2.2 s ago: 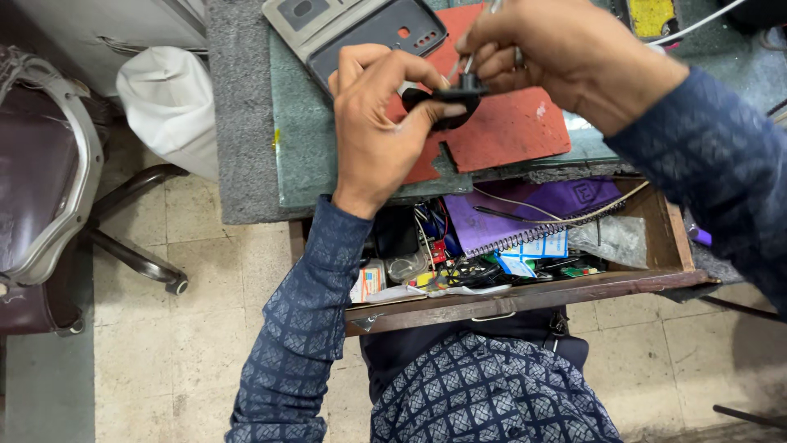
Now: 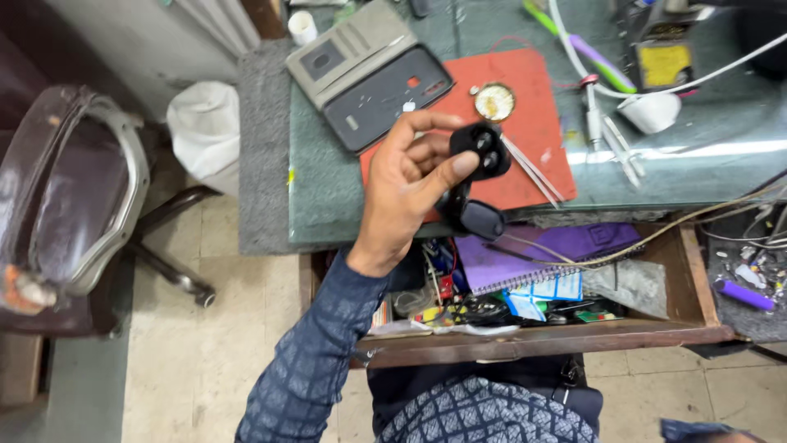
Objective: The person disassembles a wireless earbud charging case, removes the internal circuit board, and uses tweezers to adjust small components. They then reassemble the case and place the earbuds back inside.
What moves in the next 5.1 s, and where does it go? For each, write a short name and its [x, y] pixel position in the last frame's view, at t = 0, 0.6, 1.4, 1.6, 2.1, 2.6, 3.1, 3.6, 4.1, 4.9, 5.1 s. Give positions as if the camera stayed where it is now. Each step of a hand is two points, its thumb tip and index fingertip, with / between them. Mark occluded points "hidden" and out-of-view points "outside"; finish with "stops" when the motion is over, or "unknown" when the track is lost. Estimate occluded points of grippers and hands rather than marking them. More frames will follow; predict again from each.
black earbud holder tray: [480, 150] [516, 191] [534, 195] [544, 197] [533, 201] [492, 158] [486, 161] [474, 159] [488, 171] stops
black charging case shell with hinged lid: [473, 214] [477, 258] [491, 256] [507, 256] [481, 279] [455, 301] [455, 301] [468, 296] [544, 286] [508, 230] [500, 240]
small green circuit board: hidden hidden hidden hidden hidden hidden hidden hidden [524, 237] [513, 185] [515, 184]
left hand: [471, 163]/[459, 125] [501, 182]/[497, 163] [512, 216]/[535, 162] [519, 226]/[542, 170] [508, 214]/[531, 174] [487, 180]/[495, 165] [487, 177]/[486, 130] [480, 177]/[473, 118] [463, 157]/[489, 125] [493, 184]/[503, 139] [496, 193]/[504, 137]
right hand: [601, 439]/[668, 412] [515, 223]/[529, 165] [522, 214]/[566, 166] [538, 220]/[575, 168] [536, 221]/[564, 171] [491, 273]/[479, 258] [461, 298]/[455, 272] [472, 282]/[462, 269] [539, 254]/[531, 250] [523, 219]/[511, 193] [507, 216]/[513, 193]

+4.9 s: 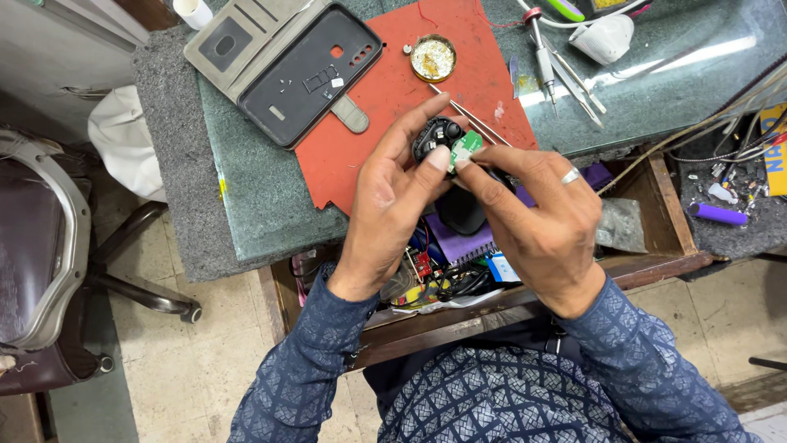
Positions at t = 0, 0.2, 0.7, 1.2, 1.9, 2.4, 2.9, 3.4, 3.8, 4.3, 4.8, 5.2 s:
black earbud holder tray: [437, 141] [435, 142] [441, 139] [446, 139] [459, 140] [454, 140] [455, 143] [467, 160] [470, 153] [445, 146] stops
black charging case shell with hinged lid: [464, 207] [457, 219] [455, 209] [459, 207] [488, 222] [491, 219] [476, 219] [481, 220] [486, 221] [465, 207] [456, 207] [456, 205]
small green circuit board: [465, 150] [467, 148] [470, 149] [468, 151] [482, 148] [471, 149] [471, 162] [491, 160] [490, 162] [464, 159] [465, 149] [469, 160]
left hand: [442, 153]/[446, 98] [448, 163]/[446, 97] [448, 164]/[447, 105] [458, 167]/[453, 108] [462, 174]/[452, 99] [460, 165]/[449, 96] [460, 171]/[454, 108] [484, 212]/[468, 108] [479, 196]/[481, 118] [452, 167]/[458, 118] stops
right hand: [483, 185]/[463, 160] [465, 185]/[467, 159] [464, 176]/[485, 146] [465, 179]/[484, 152] [490, 172]/[497, 147] [488, 163]/[486, 146] [475, 183]/[480, 152] [493, 196]/[488, 175] [492, 191]/[483, 172] [501, 187]/[488, 165] [489, 230]/[484, 223] [481, 248]/[472, 234]

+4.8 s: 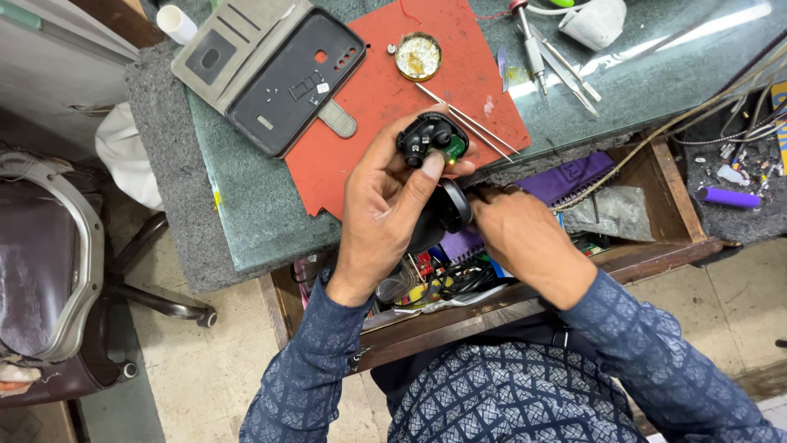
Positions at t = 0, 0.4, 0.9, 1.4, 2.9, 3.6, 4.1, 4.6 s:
black earbud holder tray: [430, 140] [433, 146] [448, 159] [446, 170] [501, 241] [445, 219] [445, 230] [429, 148]
black charging case shell with hinged lid: [440, 212] [440, 209] [457, 210] [443, 211] hidden hidden hidden [435, 200]
small green circuit board: [453, 149] [456, 161] [470, 175] hidden hidden hidden hidden hidden
black cable with metal plug: hidden hidden [529, 170] [523, 157] [552, 209] hidden hidden hidden
left hand: [438, 160]/[442, 115] [439, 166]/[441, 120] [452, 181]/[458, 128] [454, 187]/[452, 146] [480, 263]/[497, 251] [442, 231]/[416, 162] [435, 231]/[428, 154] [405, 156]/[422, 147]
right hand: [490, 226]/[484, 219] [477, 247]/[468, 233] [541, 184]/[552, 147] [541, 174]/[547, 137] [519, 241]/[535, 215] [504, 226]/[477, 183] [466, 208]/[445, 190] [456, 149]/[449, 111]

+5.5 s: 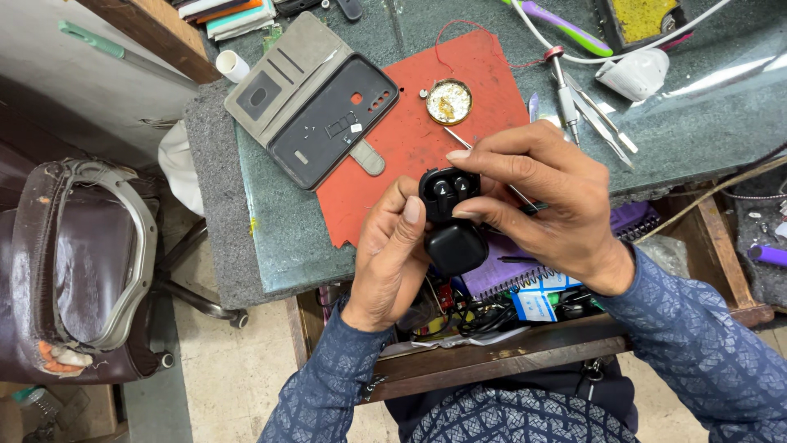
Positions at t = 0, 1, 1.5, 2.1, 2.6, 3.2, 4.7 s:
black earbud holder tray: [449, 193] [448, 182] [449, 185] [447, 185] [447, 187] [446, 177] [438, 185]
black earbud: [441, 191] [441, 180] [441, 182] [443, 183] [440, 184] [437, 173] [428, 184]
black earbud: [461, 186] [462, 178] [462, 180] [463, 179] [460, 180] [458, 171] [447, 178]
left hand: [411, 203]/[431, 202] [412, 199]/[444, 195] [415, 203]/[440, 202] [413, 201]/[433, 197] [409, 199]/[434, 197] [420, 199]/[429, 188] [447, 216]/[428, 160]
right hand: [457, 210]/[461, 155] [456, 218]/[466, 150] [456, 219]/[466, 151] [453, 216]/[462, 149] [453, 220]/[462, 154] [458, 207]/[455, 139] [465, 201]/[460, 151]

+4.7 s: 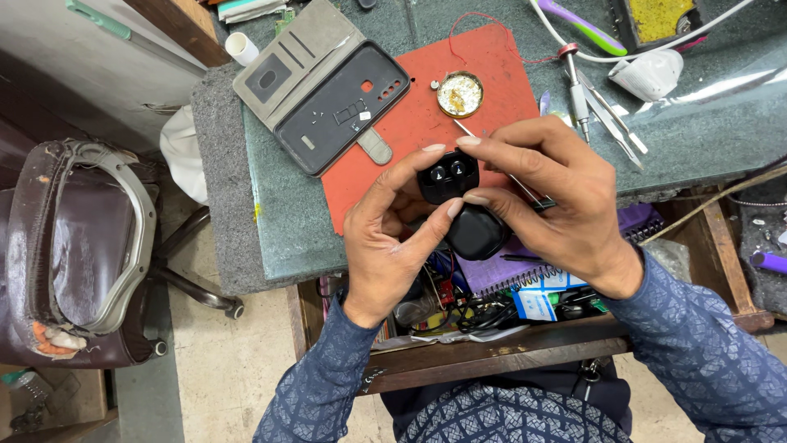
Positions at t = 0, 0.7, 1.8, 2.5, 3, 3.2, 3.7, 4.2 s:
black earbud holder tray: [448, 176] [464, 186] [462, 181] [453, 173] [454, 174] [451, 171] [458, 177] [466, 179]
black charging case shell with hinged lid: [476, 230] [492, 237] [486, 233] [477, 232] [482, 231] [477, 229] [493, 216] [503, 223]
black earbud: [438, 175] hidden [456, 181] [444, 170] [446, 171] [444, 168] hidden hidden
black earbud: [457, 169] hidden [475, 175] [465, 164] [466, 167] [464, 164] hidden hidden
left hand: [455, 208]/[438, 151] [465, 216]/[459, 158] [467, 214]/[452, 157] [459, 203]/[433, 140] [461, 204]/[432, 139] [456, 201]/[430, 135] [461, 207]/[440, 151] [466, 212]/[448, 160]
right hand: [474, 193]/[472, 141] [469, 207]/[476, 174] [479, 193]/[507, 141] [470, 204]/[472, 138] [474, 185]/[468, 139] [475, 182]/[472, 143] [466, 195]/[478, 155] [470, 196]/[484, 155]

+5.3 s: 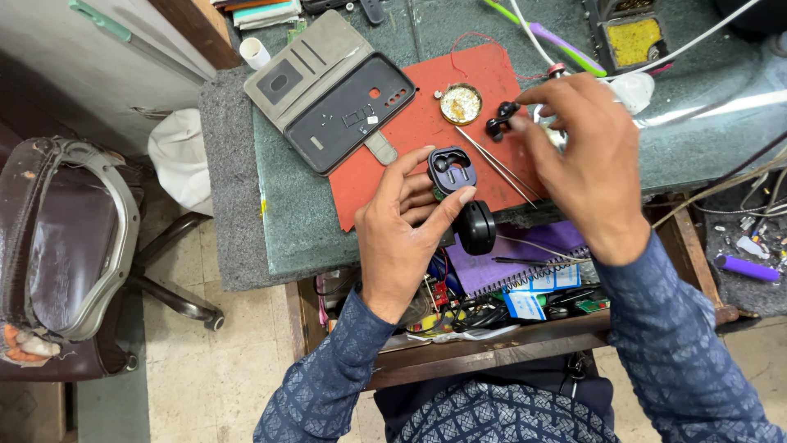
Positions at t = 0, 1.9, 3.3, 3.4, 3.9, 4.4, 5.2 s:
black earbud holder tray: [451, 171] [544, 131] [544, 131] [544, 131] [544, 131] [544, 131] hidden
black charging case shell with hinged lid: [473, 228] [484, 292] [464, 168] [466, 172] [444, 182] [427, 156] [436, 172]
small green circuit board: hidden hidden [494, 164] [496, 164] [483, 161] [472, 159] [481, 145]
left hand: [466, 193]/[430, 149] [483, 315]/[493, 266] [459, 196]/[441, 126] [475, 221]/[455, 127] [440, 176]/[447, 138] [421, 173]/[405, 121] [428, 173]/[439, 144]

